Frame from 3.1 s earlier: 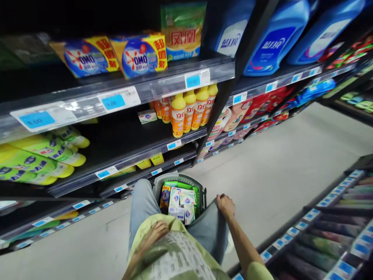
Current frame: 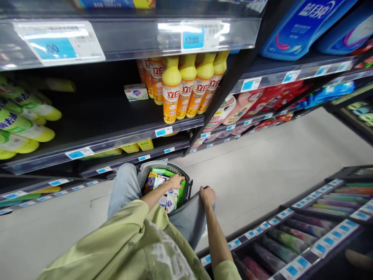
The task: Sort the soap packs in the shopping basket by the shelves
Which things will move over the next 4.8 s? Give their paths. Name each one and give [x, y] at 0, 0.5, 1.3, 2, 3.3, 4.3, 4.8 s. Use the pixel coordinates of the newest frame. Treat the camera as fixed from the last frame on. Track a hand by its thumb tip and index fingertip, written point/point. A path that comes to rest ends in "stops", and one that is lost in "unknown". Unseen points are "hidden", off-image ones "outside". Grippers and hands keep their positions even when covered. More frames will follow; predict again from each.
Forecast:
bright green soap pack with white label: [181, 192] [181, 192] [181, 179] [164, 200] [156, 196] stops
left hand: [182, 185]/[182, 182] [184, 180]/[184, 178] [174, 177]/[169, 177] [154, 192]/[152, 192] [153, 185]/[150, 187] [150, 200]/[156, 188] [150, 200]/[156, 188]

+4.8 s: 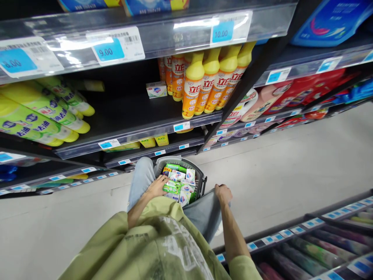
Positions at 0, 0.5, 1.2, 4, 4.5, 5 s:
bright green soap pack with white label: [172, 187] [172, 188] [174, 188] hidden hidden [153, 173]

